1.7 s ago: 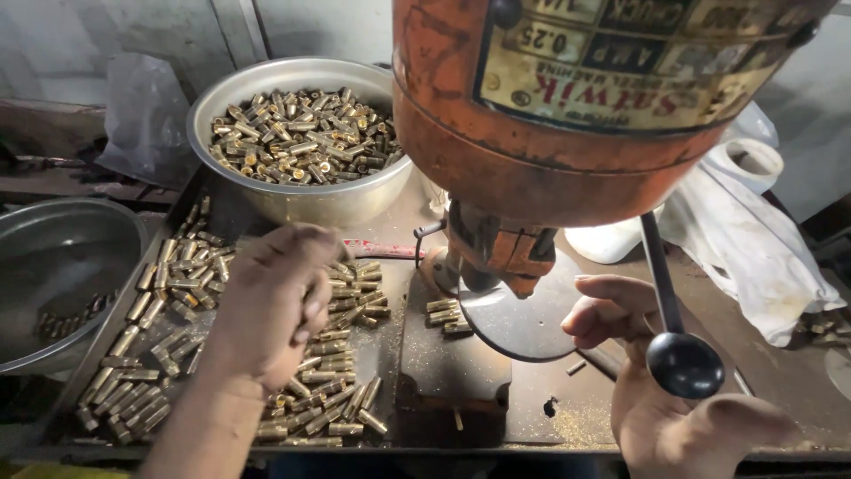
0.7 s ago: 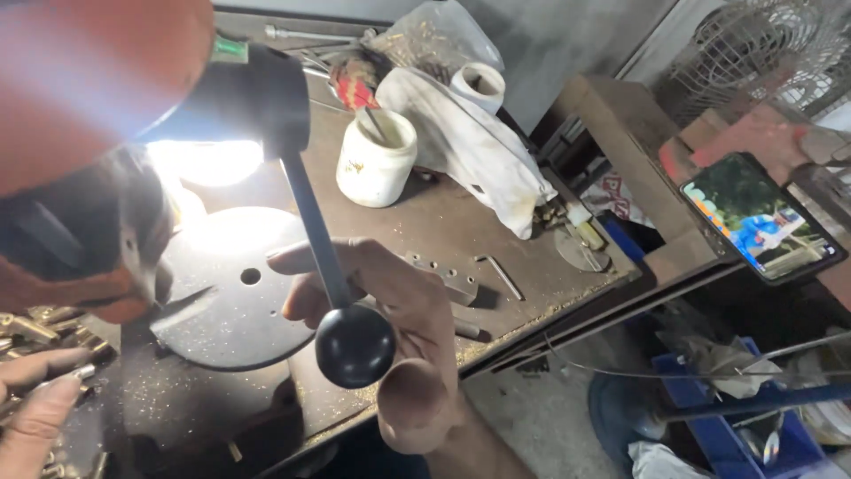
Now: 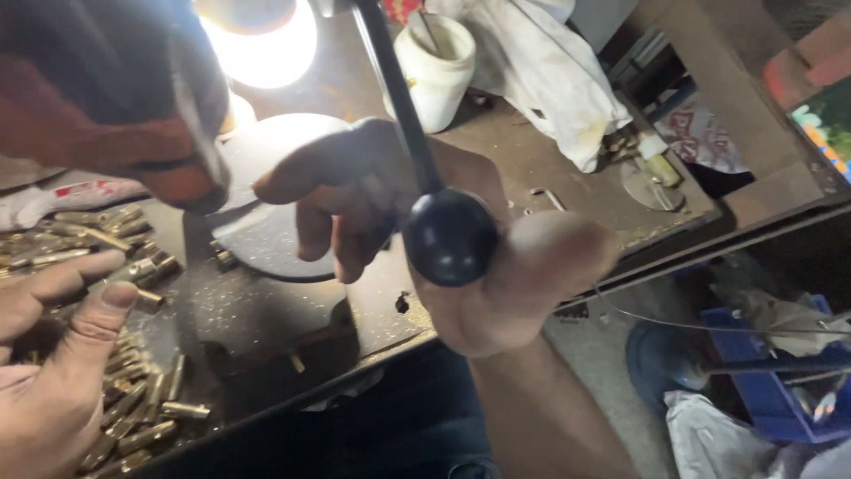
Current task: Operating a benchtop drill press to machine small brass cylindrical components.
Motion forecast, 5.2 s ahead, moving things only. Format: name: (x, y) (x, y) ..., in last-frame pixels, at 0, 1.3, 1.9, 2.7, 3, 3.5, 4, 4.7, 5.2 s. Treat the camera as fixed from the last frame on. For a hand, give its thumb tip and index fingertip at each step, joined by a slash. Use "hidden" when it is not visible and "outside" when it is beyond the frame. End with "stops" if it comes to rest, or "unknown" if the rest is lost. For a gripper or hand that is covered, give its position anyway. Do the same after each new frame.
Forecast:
drill press feed lever with black ball knob: (433, 197) (469, 235) (411, 235) (455, 223) (446, 212) (443, 193) (443, 193) (454, 221) (446, 221)
small brass cylinder: hidden (181, 246) (220, 246) (175, 244) hidden hidden hidden hidden hidden
left hand: (129, 289)/(119, 271) (182, 261)/(178, 233) (213, 258)/(195, 235) (106, 257)/(123, 251) (4, 306)/(28, 311) (111, 341)/(87, 325) (126, 339)/(100, 326) (148, 370)/(138, 346) (138, 402)/(132, 378)
right hand: (616, 240)/(349, 223) (583, 299)/(379, 210) (415, 258)/(370, 192) (483, 338)/(360, 203) (432, 311)/(358, 212) (280, 366)/(310, 325) (294, 368)/(321, 348) (397, 401)/(548, 263) (594, 264)/(459, 231)

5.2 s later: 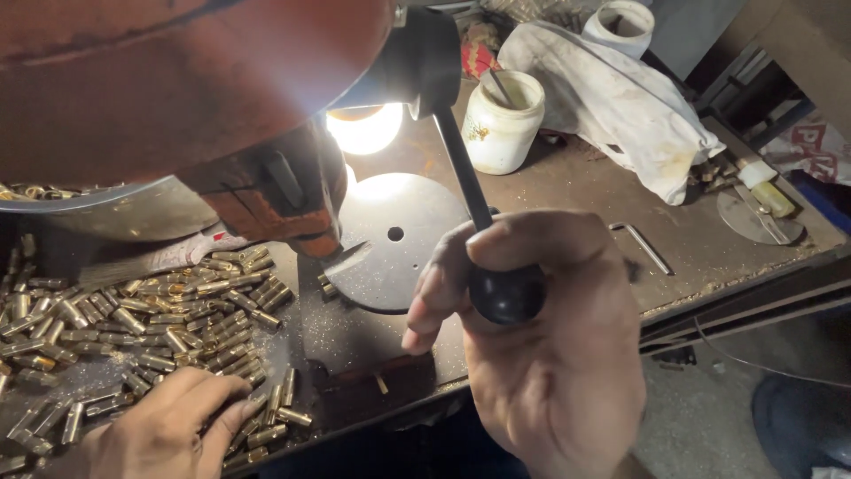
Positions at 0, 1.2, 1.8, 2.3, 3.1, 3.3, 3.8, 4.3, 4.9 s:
drill press feed lever with black ball knob: (492, 253) (478, 250) (465, 240) (512, 247) (488, 271) (486, 274) (498, 267) (447, 245) (452, 235)
small brass cylinder: hidden (317, 282) (320, 294) (298, 289) hidden hidden hidden hidden hidden
small brass cylinder: hidden hidden hidden hidden hidden (249, 332) (305, 283) (312, 287) (311, 289)
left hand: (248, 413)/(243, 391) (311, 292)/(295, 272) (312, 303)/(299, 286) (261, 304)/(271, 287) (235, 377)/(230, 361) (244, 357)/(246, 331) (300, 303)/(292, 285) stops
right hand: (629, 292)/(502, 262) (539, 314)/(480, 293) (481, 292)/(455, 280) (581, 349)/(448, 249) (519, 250)/(424, 315) (522, 264)/(443, 329) (622, 291)/(452, 327) (403, 303)/(364, 189) (421, 294)/(377, 190)

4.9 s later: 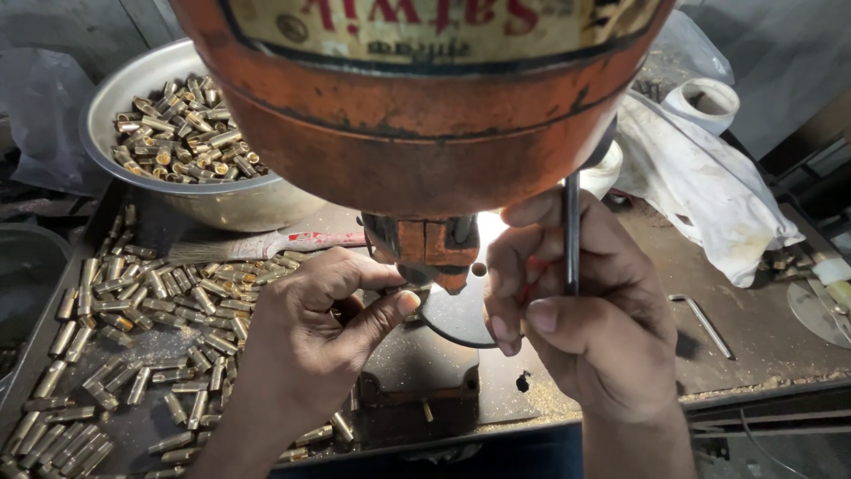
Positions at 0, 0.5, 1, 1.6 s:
drill press feed lever with black ball knob: (572, 266) (619, 312) (614, 312) (624, 320)
left hand: (410, 304)/(402, 285) (409, 305)/(403, 282) (264, 178)/(272, 216) (278, 165)/(276, 162)
right hand: (546, 315)/(518, 213) (719, 338)/(526, 260) (740, 333)/(510, 266) (711, 341)/(525, 288)

